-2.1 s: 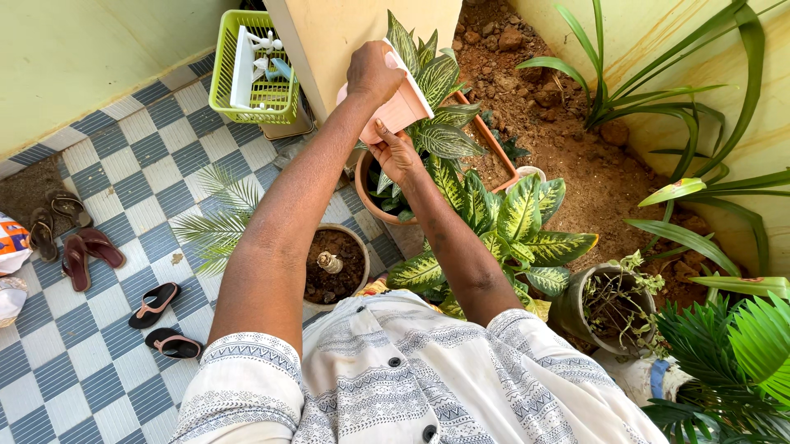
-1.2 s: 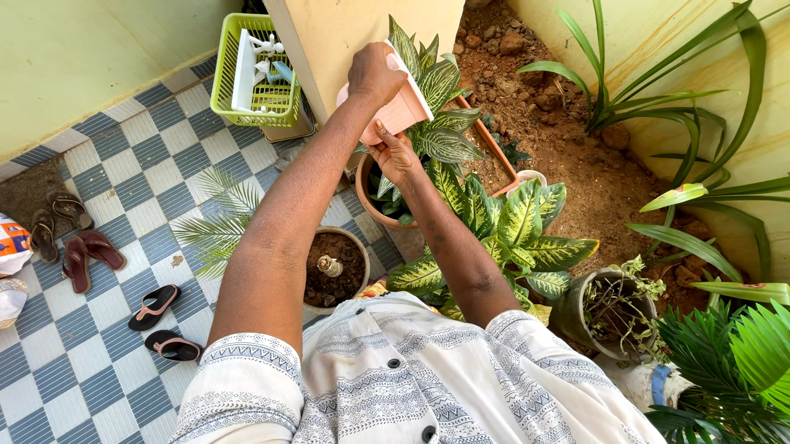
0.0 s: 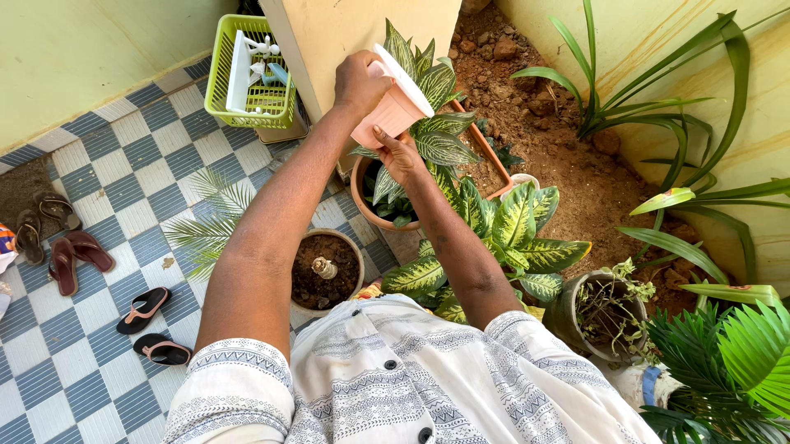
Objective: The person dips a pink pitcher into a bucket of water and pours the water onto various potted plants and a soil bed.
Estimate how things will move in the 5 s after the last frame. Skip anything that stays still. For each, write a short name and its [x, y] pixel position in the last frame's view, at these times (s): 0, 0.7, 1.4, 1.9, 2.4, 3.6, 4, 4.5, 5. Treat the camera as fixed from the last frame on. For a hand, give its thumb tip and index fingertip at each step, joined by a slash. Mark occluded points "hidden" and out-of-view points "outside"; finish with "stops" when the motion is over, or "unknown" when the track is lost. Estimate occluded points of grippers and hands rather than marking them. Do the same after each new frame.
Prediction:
pink plastic pitcher: [390, 101] [385, 116] [388, 124] [409, 142] [439, 133] [449, 117] [450, 116] [452, 107] [457, 106]
left hand: [392, 81]/[381, 66] [380, 101]/[362, 92] [395, 127]/[388, 114] [377, 123]/[377, 119] [379, 127]/[382, 122] [402, 117]/[402, 124] [404, 112]/[407, 115] stops
right hand: [378, 129]/[384, 119] [393, 136]/[420, 129] [390, 139]/[397, 131] [432, 137]/[433, 131] [476, 115]/[474, 113] [470, 68]/[476, 77] [471, 60]/[475, 72] [475, 51]/[480, 63] [473, 49]/[480, 59]

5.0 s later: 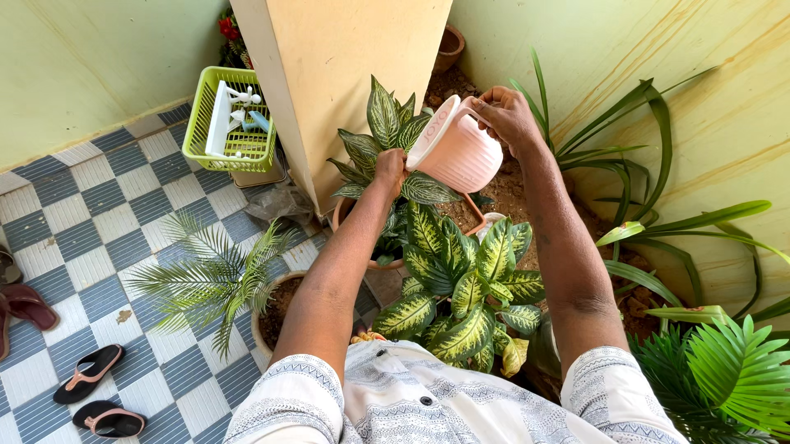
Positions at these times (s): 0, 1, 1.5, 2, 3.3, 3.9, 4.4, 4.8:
pink plastic pitcher: [457, 147] [460, 135] [448, 145] [450, 145] [446, 129] [446, 128] [445, 124] [451, 119]
left hand: [402, 155]/[404, 158] [404, 135]/[402, 138] [400, 137]/[409, 142] [390, 148]/[398, 152] [378, 127]/[404, 134] [377, 128]/[405, 133] [376, 129]/[403, 133] [377, 128]/[393, 132]
right hand: [472, 99]/[477, 107] [491, 93]/[491, 102] [491, 113]/[488, 123] [486, 107]/[485, 116] [459, 78]/[465, 84] [453, 76]/[460, 85] [456, 70]/[462, 80] [476, 68]/[480, 76]

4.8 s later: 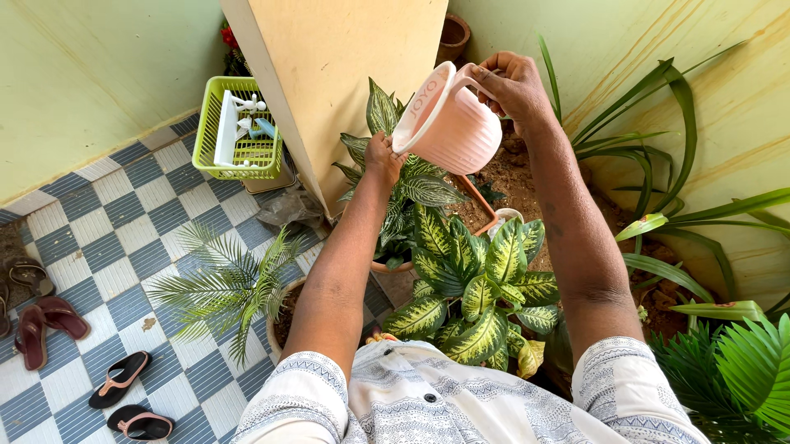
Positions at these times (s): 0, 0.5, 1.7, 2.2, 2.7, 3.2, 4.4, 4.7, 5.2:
pink plastic pitcher: [449, 120] [456, 125] [451, 129] [450, 129] [451, 128] [447, 149] [402, 153] [393, 170] [389, 181]
left hand: [379, 131]/[396, 133] [380, 129]/[399, 134] [385, 136]/[406, 137] [385, 138]/[402, 137] [385, 138]/[400, 139] [379, 128]/[387, 134] [398, 155]/[399, 161] [383, 164]/[389, 168] [373, 155]/[376, 167]
right hand: [472, 67]/[477, 75] [483, 72]/[488, 80] [461, 73]/[467, 82] [459, 74]/[465, 83] [459, 73]/[466, 81] [484, 119]/[479, 127] [401, 167]/[403, 161] [402, 188]/[400, 186] [427, 173]/[416, 170]

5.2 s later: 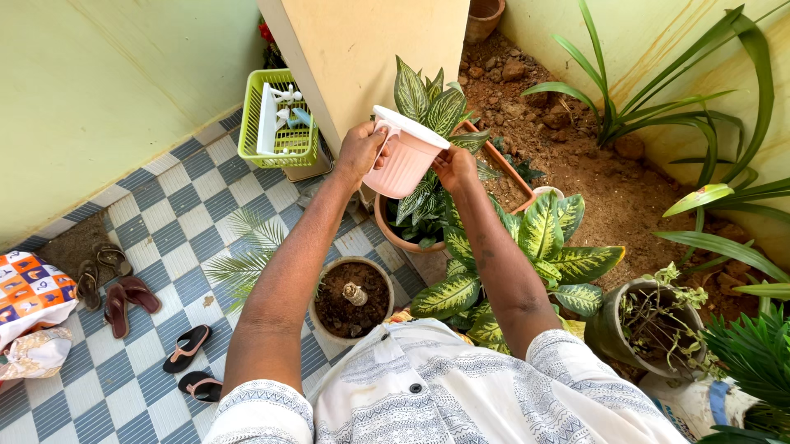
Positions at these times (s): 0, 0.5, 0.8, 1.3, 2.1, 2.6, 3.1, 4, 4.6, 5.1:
pink plastic pitcher: [402, 153] [400, 141] [402, 140] [399, 135] [408, 125] [417, 118] stops
left hand: [385, 128]/[389, 140] [381, 107]/[381, 123] [385, 104]/[384, 120] [389, 91]/[388, 110] [408, 75]/[407, 93] [421, 66]/[415, 84] stops
right hand: [447, 144]/[436, 142] [446, 125]/[434, 122] [447, 122]/[434, 117] [449, 122]/[435, 118] [453, 119]/[439, 117] [460, 111]/[445, 110] [462, 112]/[449, 108] [462, 113]/[445, 112] stops

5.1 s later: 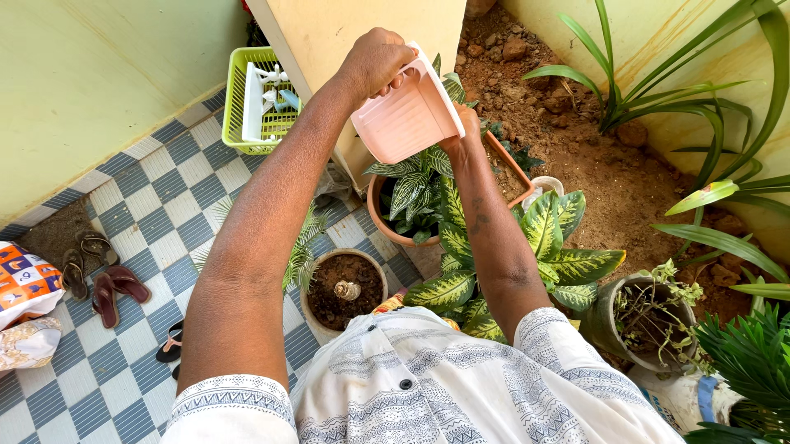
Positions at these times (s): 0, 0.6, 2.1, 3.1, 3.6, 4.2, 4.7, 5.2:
pink plastic pitcher: [406, 109] [405, 111] [385, 110] [376, 104] [384, 101] [393, 103] [393, 98] [384, 117]
left hand: [410, 55]/[405, 73] [412, 53]/[408, 73] [374, 57]/[374, 78] [373, 47]/[370, 66] [390, 41]/[387, 59] [406, 41]/[400, 60] [375, 43]/[377, 62] [353, 78]/[361, 95]
right hand: [452, 102]/[434, 99] [446, 104]/[432, 102] [462, 78]/[446, 87] [448, 99]/[426, 108] [452, 98]/[427, 105] [453, 100]/[433, 103] [459, 88]/[441, 92] [453, 81]/[437, 93]

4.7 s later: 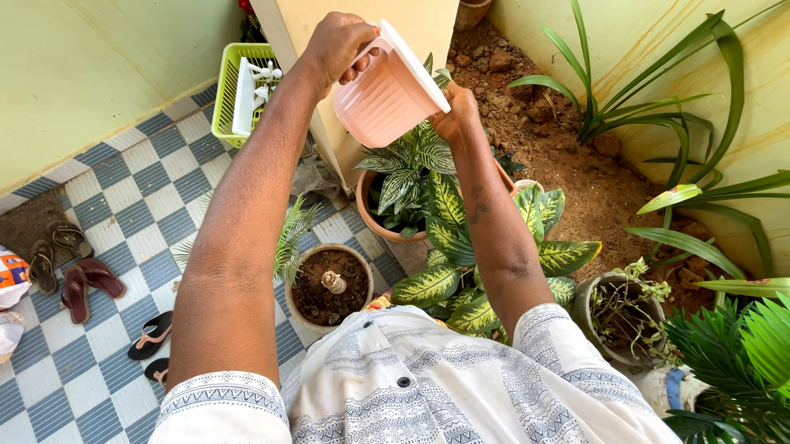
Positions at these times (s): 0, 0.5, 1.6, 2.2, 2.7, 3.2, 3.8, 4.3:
pink plastic pitcher: [389, 88] [378, 108] [403, 129] [424, 139] [458, 113] [462, 107] [454, 106] [460, 101]
left hand: [373, 31]/[374, 50] [349, 66]/[355, 83] [407, 122]/[413, 119] [391, 142]/[389, 146] [406, 125]/[406, 128] [411, 107]/[422, 108] [410, 104]/[420, 100] [402, 101]/[410, 102]
right hand: [450, 86]/[432, 90] [445, 78]/[429, 90] [406, 119]/[404, 121] [453, 116]/[446, 117] [505, 63]/[498, 73] [509, 48]/[503, 56] [487, 39]/[481, 51] [483, 31]/[481, 47]

